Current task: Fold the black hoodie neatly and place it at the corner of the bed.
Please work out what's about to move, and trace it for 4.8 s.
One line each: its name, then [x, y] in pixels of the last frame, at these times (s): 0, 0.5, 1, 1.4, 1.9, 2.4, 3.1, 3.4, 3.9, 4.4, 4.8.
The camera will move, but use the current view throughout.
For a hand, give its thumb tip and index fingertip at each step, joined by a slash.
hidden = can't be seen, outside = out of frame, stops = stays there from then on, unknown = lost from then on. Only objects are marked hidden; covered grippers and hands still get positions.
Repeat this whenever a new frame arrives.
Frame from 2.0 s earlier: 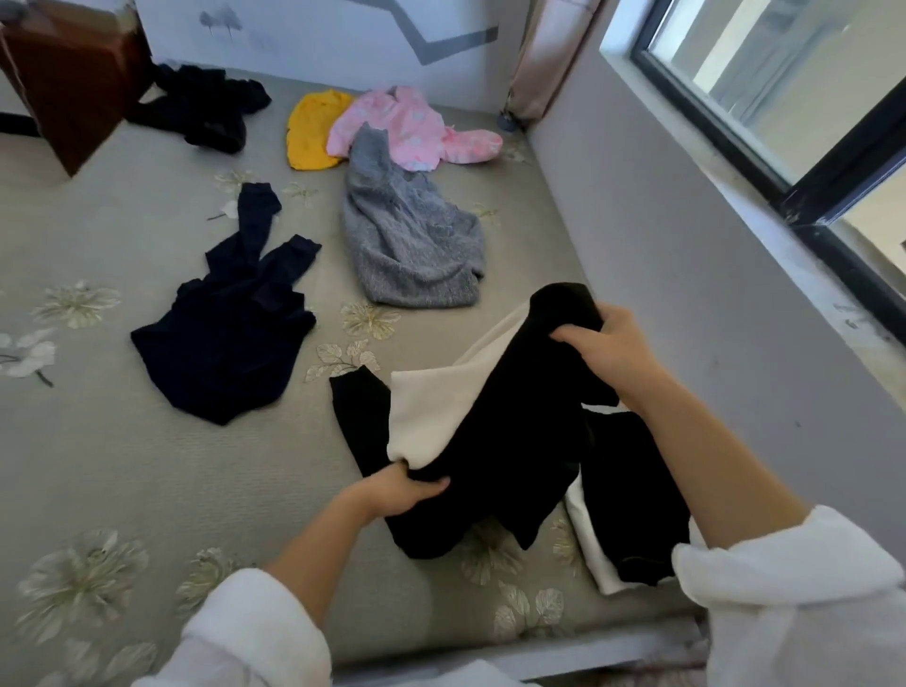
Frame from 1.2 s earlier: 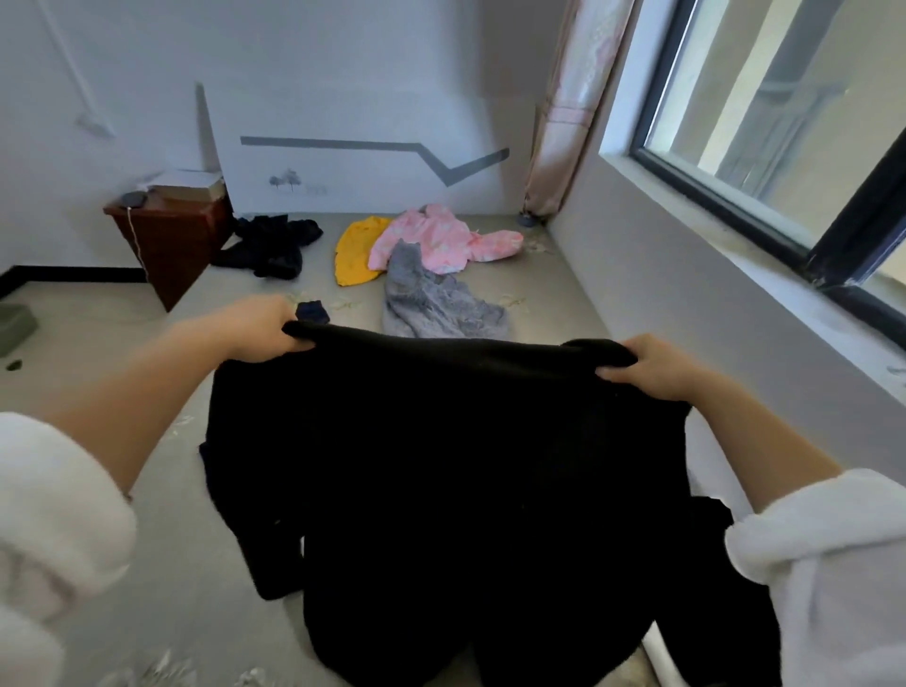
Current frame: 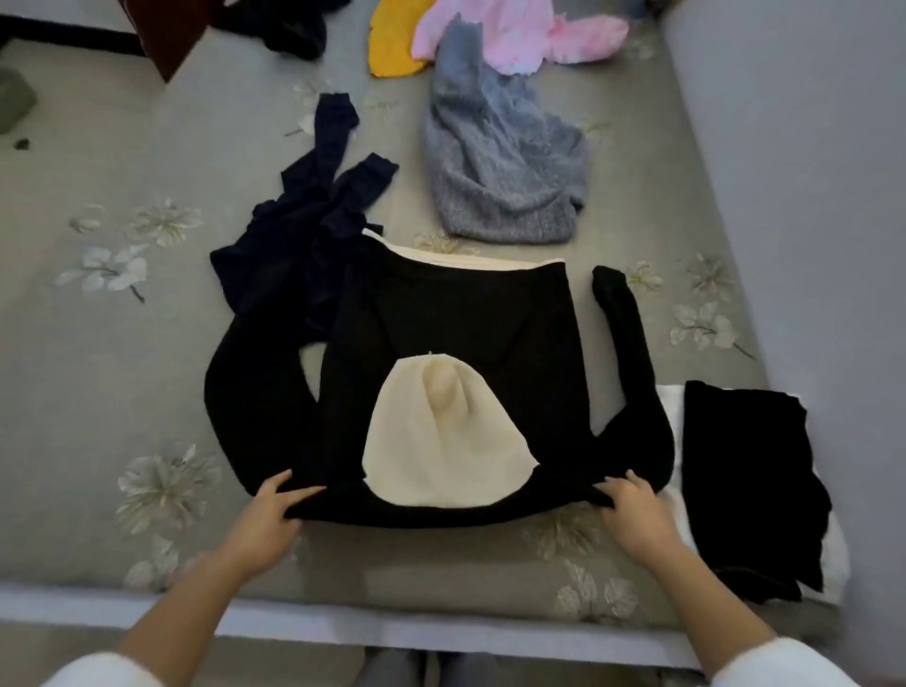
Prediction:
black hoodie with cream hood: [453, 382] [452, 393] [449, 395] [446, 394] [448, 372] [453, 362] [454, 368] [464, 376] [477, 377] [458, 386] [452, 390]
left hand: [296, 516]/[321, 482] [374, 501]/[349, 468] [407, 485]/[394, 435] [448, 431]/[450, 397] [391, 270]/[377, 239] [382, 237]/[376, 234] [540, 416]/[547, 393] [556, 441]/[552, 407] [559, 447]/[553, 407] [541, 453]/[516, 418] [481, 463]/[476, 432]
right hand: [605, 503]/[588, 478] [507, 498]/[532, 476] [523, 509]/[531, 496] [493, 419]/[483, 393] [529, 282]/[544, 260] [549, 258]/[553, 258] [618, 334]/[630, 323] [608, 349]/[635, 336] [658, 318]/[640, 325] [488, 372]/[481, 360] [484, 405]/[486, 373]

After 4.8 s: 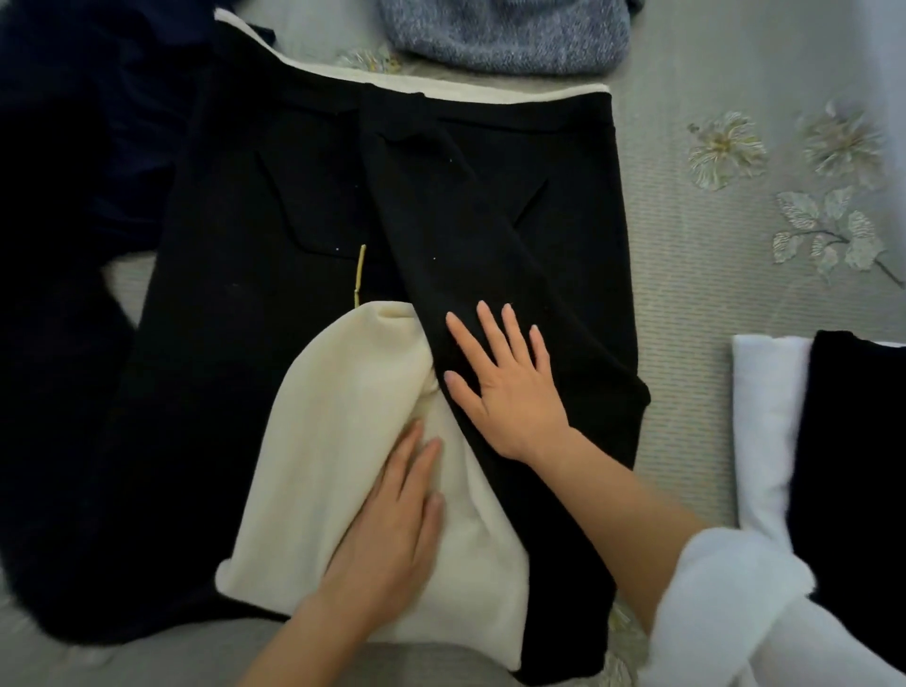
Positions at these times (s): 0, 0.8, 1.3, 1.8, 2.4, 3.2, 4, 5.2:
black hoodie with cream hood: [389, 347] [355, 349] [252, 368] [319, 343] [302, 324] [366, 332] [369, 351] [364, 671]
left hand: [438, 486]/[433, 425] outside outside [199, 537]/[216, 456] [198, 486]/[215, 416] [280, 426]/[263, 358] [266, 669]/[333, 571] outside
right hand: [450, 373]/[455, 315] [218, 443]/[219, 370] [211, 443]/[199, 373] [212, 299]/[226, 315] [367, 182]/[368, 175] [330, 331]/[347, 260] outside/[446, 608] outside/[581, 675]

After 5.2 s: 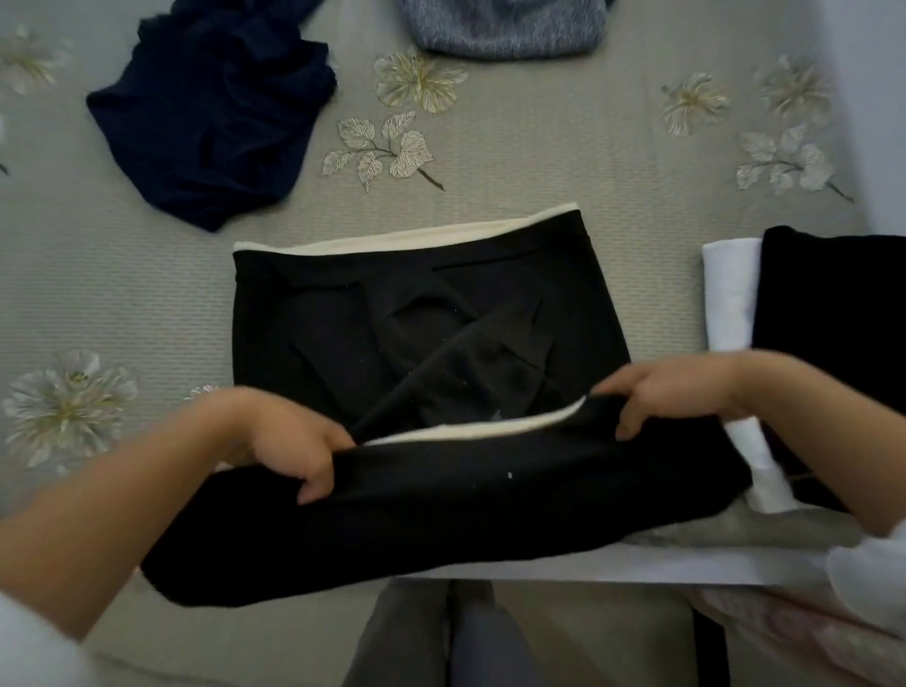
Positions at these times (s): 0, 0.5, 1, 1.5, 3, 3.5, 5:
black hoodie with cream hood: [439, 425] [427, 295] [394, 250] [400, 262] [640, 269] outside [744, 175]
left hand: [301, 505]/[337, 514] [309, 258]/[311, 249] [385, 263]/[389, 231] [392, 285]/[380, 246] [393, 336]/[388, 304] [868, 149]/[877, 147] [384, 324]/[378, 292]
right hand: [621, 439]/[581, 436] [542, 212]/[552, 217] [481, 214]/[492, 188] [460, 275]/[469, 235] [697, 335]/[700, 300] outside [478, 330]/[501, 287]

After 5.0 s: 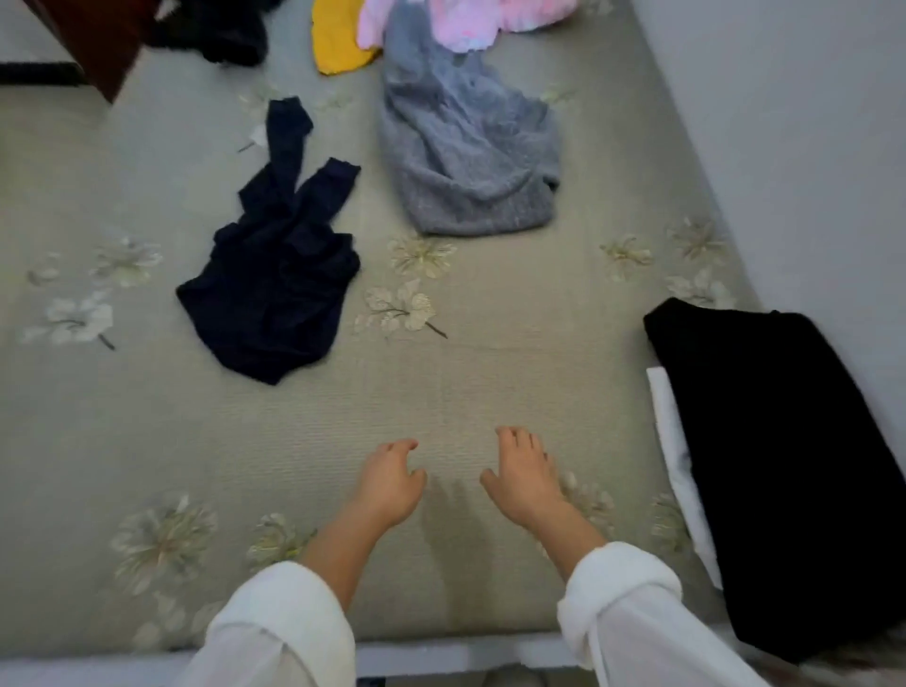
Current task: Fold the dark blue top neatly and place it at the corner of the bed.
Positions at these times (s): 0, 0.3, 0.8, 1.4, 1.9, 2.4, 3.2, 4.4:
dark blue long-sleeved top: [276, 283] [276, 283] [276, 283] [280, 339] [253, 390] [213, 247] [255, 73] [308, 300]
left hand: [419, 469]/[411, 440] [215, 484]/[213, 462] [247, 381]/[238, 343] [222, 400]/[215, 402] [122, 398]/[100, 397] outside unknown
right hand: [485, 466]/[498, 429] [314, 458]/[338, 424] [300, 371]/[306, 337] [272, 400]/[284, 405] [267, 378]/[244, 385] outside unknown

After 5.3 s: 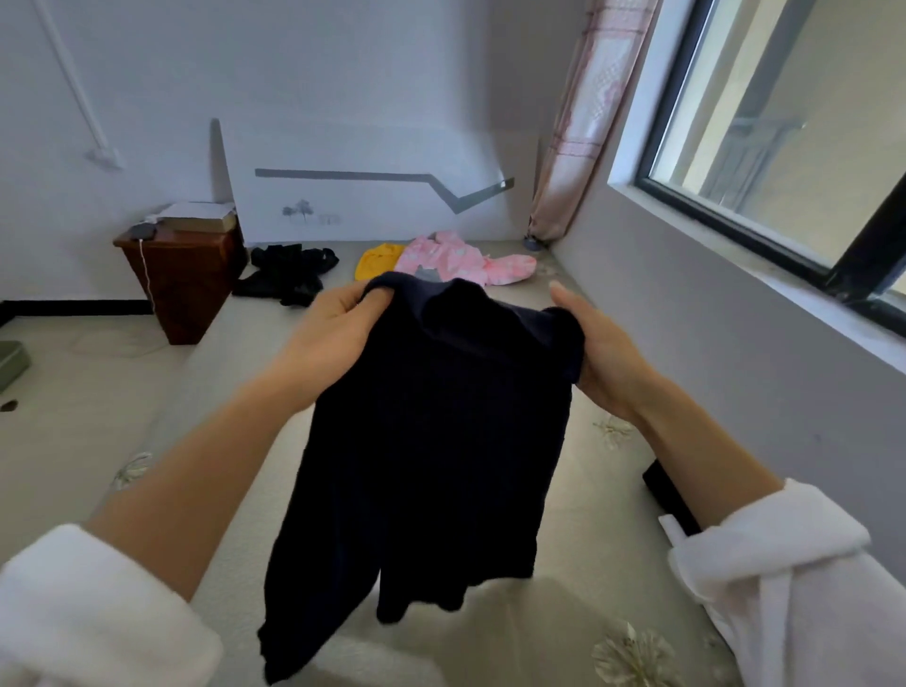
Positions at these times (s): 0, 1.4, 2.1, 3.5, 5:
dark blue long-sleeved top: [446, 439] [412, 424] [390, 457] [373, 562] [413, 581]
left hand: [388, 282]/[414, 300] [276, 343]/[287, 355] [236, 507]/[248, 451] outside/[405, 683] [500, 652]/[476, 618]
right hand: [537, 292]/[524, 332] [551, 345]/[540, 355] [536, 465]/[528, 426] [531, 669]/[522, 666] [584, 555]/[593, 569]

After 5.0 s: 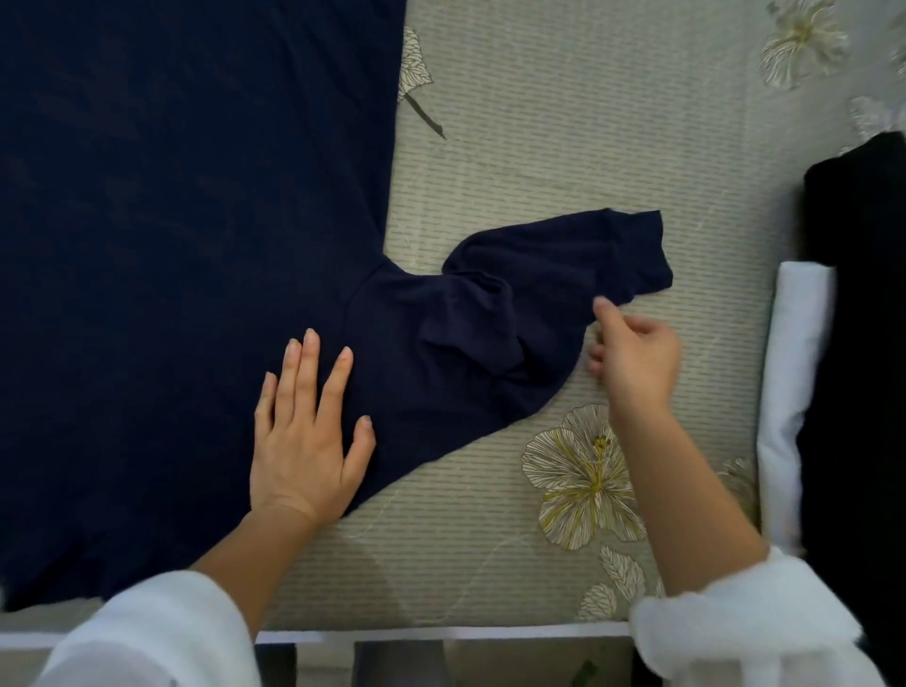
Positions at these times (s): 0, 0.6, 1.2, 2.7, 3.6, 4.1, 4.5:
dark blue long-sleeved top: [184, 255] [104, 224] [8, 187] [51, 149] outside [137, 180] [92, 179]
left hand: [362, 409]/[337, 345] [378, 420]/[344, 344] [289, 462]/[326, 398] outside outside outside outside
right hand: [596, 298]/[600, 321] outside [145, 118]/[164, 155] outside outside [3, 200]/[3, 177] outside

